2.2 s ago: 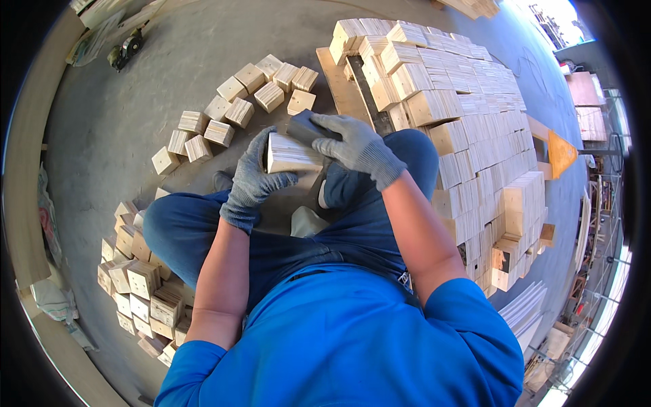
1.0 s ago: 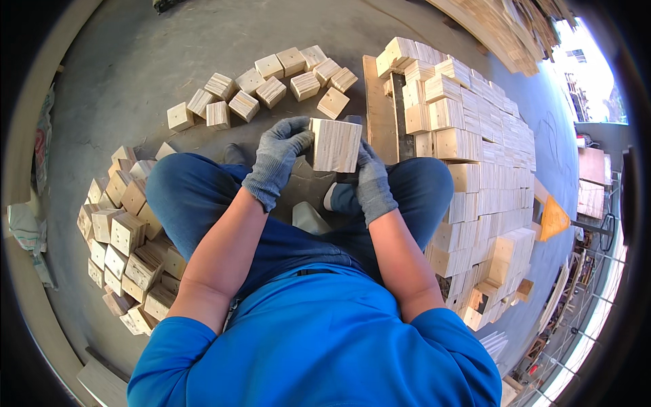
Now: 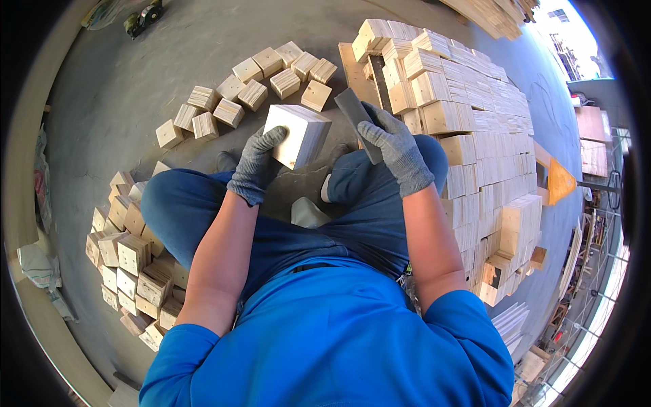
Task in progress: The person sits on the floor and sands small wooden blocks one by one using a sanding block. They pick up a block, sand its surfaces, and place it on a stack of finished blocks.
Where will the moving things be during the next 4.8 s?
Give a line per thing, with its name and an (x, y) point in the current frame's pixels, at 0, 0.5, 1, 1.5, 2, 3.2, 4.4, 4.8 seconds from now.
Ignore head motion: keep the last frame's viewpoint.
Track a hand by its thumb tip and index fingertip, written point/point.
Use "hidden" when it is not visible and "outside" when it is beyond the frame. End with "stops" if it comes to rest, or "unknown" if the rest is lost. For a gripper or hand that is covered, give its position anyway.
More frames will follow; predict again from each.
dark sanding block: (358, 123) (316, 115) (313, 115) (352, 116) (299, 121) (339, 92) (461, 121) (464, 132)
small plywood block: (296, 135) (298, 142) (305, 148) (287, 125) (273, 118) (279, 115) (278, 114) (275, 106)
left hand: (281, 128)/(293, 121) (289, 135)/(296, 127) (294, 139)/(301, 130) (264, 118)/(283, 111) (253, 115)/(278, 109) (253, 114)/(281, 115) (246, 117)/(285, 113) (248, 117)/(282, 111)
right hand: (358, 127)/(359, 109) (323, 130)/(320, 102) (321, 130)/(319, 104) (350, 122)/(358, 106) (297, 146)/(310, 107) (334, 110)/(353, 83) (452, 124)/(477, 114) (304, 146)/(339, 99)

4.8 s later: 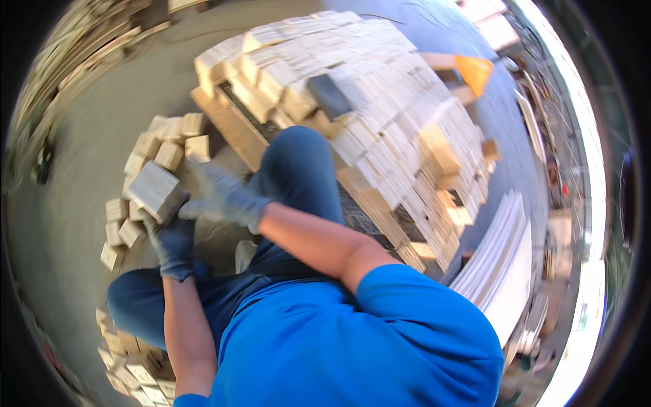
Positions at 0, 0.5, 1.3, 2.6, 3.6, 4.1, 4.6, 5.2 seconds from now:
small plywood block: (156, 190) (166, 171) (428, 146) (447, 159) stops
small plywood block: (197, 149) (197, 149) (197, 149) (197, 149) (197, 149) (200, 150) (190, 172) (174, 198)
left hand: (144, 212)/(167, 189) (154, 197)/(183, 178) (181, 206)/(188, 202) (207, 204)/(202, 199) (200, 213)/(195, 206) (186, 212)/(185, 206) (189, 211)/(168, 213) (195, 211)/(160, 200)
right hand: (189, 212)/(197, 153) (172, 205)/(204, 142) (425, 151)/(440, 127) (350, 113)/(358, 86) (213, 162)/(206, 130) (214, 161)/(208, 134) (201, 185)/(205, 152) (196, 198)/(200, 169)

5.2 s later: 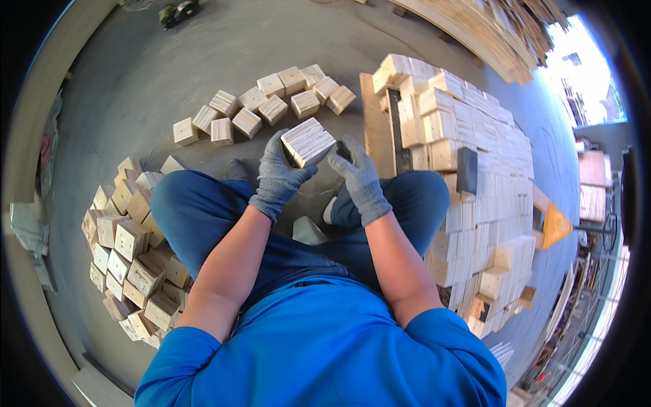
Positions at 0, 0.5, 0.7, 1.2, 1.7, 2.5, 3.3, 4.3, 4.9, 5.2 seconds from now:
dark sanding block: (467, 171) (467, 171) (467, 171) (467, 171) (467, 171) (467, 171) (467, 164) (322, 139) (326, 134) (321, 144)
small plywood block: (307, 142) (323, 166) (318, 164) (313, 161) (310, 159) (311, 144) (293, 143) (293, 142) (297, 147) (289, 144)
left hand: (315, 166)/(291, 134) (318, 189)/(308, 148) (315, 187)/(305, 147) (311, 184)/(296, 148) (310, 178)/(296, 145) (296, 151)/(303, 139) (277, 135)/(287, 133) (281, 134)/(303, 134) (283, 138)/(301, 138) (279, 137)/(295, 136)
right hand: (328, 159)/(342, 139) (330, 161)/(338, 150) (328, 159)/(333, 153) (346, 145)/(348, 142) (361, 146)/(368, 146) (324, 150)/(339, 137) (457, 168)/(484, 159) (318, 158)/(337, 126) (324, 151)/(339, 126) (322, 157)/(336, 131)

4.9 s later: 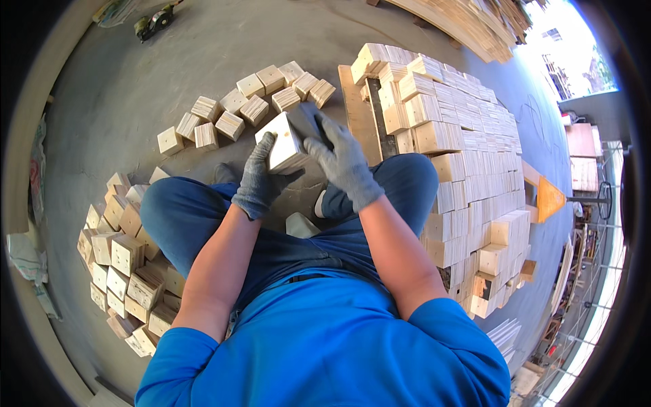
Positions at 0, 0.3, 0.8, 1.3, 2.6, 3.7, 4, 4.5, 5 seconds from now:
dark sanding block: (308, 126) (304, 136) (310, 118) (319, 113) (311, 132) (316, 115) (311, 148) (342, 136) (335, 145)
small plywood block: (281, 142) (272, 140) (286, 144) (300, 153) (280, 141) (295, 149) (283, 147) (298, 153) (313, 160)
left hand: (266, 134)/(284, 134) (262, 134)/(278, 133) (275, 136)/(289, 134) (290, 139)/(298, 139) (262, 133)/(283, 135) (279, 135)/(295, 137) (272, 140)/(286, 141) (293, 148)/(295, 141) (305, 177)/(296, 134)
right hand: (307, 143)/(320, 118) (305, 149)/(317, 122) (311, 132)/(320, 113) (318, 123)/(325, 107) (314, 146)/(326, 121) (313, 122)/(325, 104) (311, 166)/(320, 139) (343, 138)/(335, 138) (339, 151)/(325, 150)

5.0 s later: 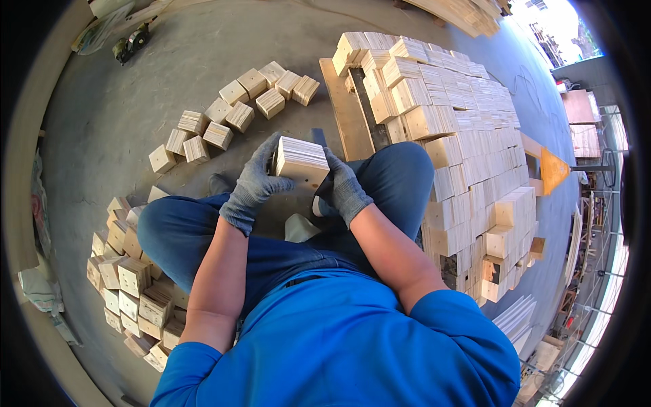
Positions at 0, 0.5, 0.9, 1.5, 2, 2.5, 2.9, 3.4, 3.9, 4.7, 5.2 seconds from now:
dark sanding block: (320, 144) (305, 174) (303, 168) (298, 148) (290, 156) (292, 136) (298, 114) (291, 128) (291, 153) (303, 123) (297, 155)
small plywood block: (300, 163) (280, 150) (272, 149) (261, 149) (259, 150) (265, 154) (281, 156) (273, 154) (263, 153) (281, 157) (261, 152)
left hand: (293, 183)/(279, 139) (264, 152)/(262, 132) (252, 144)/(269, 136) (252, 144)/(266, 141) (247, 144)/(263, 142) (256, 146)/(272, 145) (270, 147)/(284, 146) (265, 148)/(279, 145) (258, 147)/(271, 146) (266, 147)/(282, 147) (253, 147)/(266, 145)
right hand: (327, 150)/(313, 150) (314, 155)/(297, 155) (304, 159)/(300, 155) (298, 161)/(312, 136) (291, 175)/(304, 143) (292, 153)/(305, 127) (294, 130)/(308, 107) (291, 141)/(304, 115) (292, 168)/(305, 140) (301, 139)/(316, 115) (296, 173)/(310, 145)

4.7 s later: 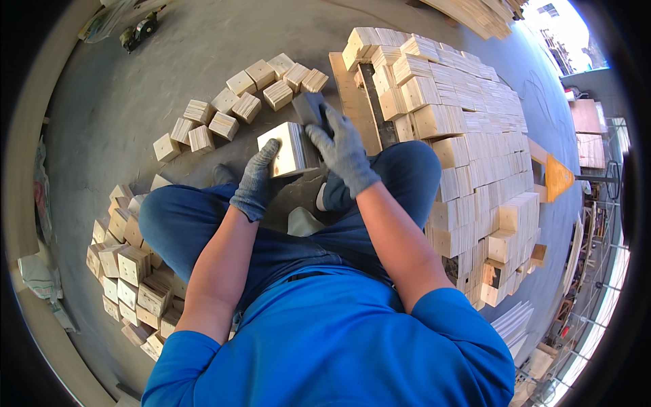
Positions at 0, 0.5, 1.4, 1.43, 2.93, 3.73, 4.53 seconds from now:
dark sanding block: (311, 116) (304, 148) (308, 110) (311, 106) (314, 149) (305, 153) (305, 151)
small plywood block: (287, 150) (268, 143) (288, 153) (290, 155) (277, 142) (260, 141) (263, 146)
left hand: (272, 139)/(289, 139) (259, 138)/(273, 137) (278, 143)/(293, 142) (279, 145)/(293, 143) (252, 135)/(258, 126) (233, 132)/(250, 125) (253, 135)/(265, 131)
right hand: (309, 132)/(325, 108) (302, 166)/(317, 138) (306, 121)/(318, 101) (310, 116)/(320, 98) (324, 142)/(311, 144) (309, 153)/(306, 142) (307, 158)/(311, 140)

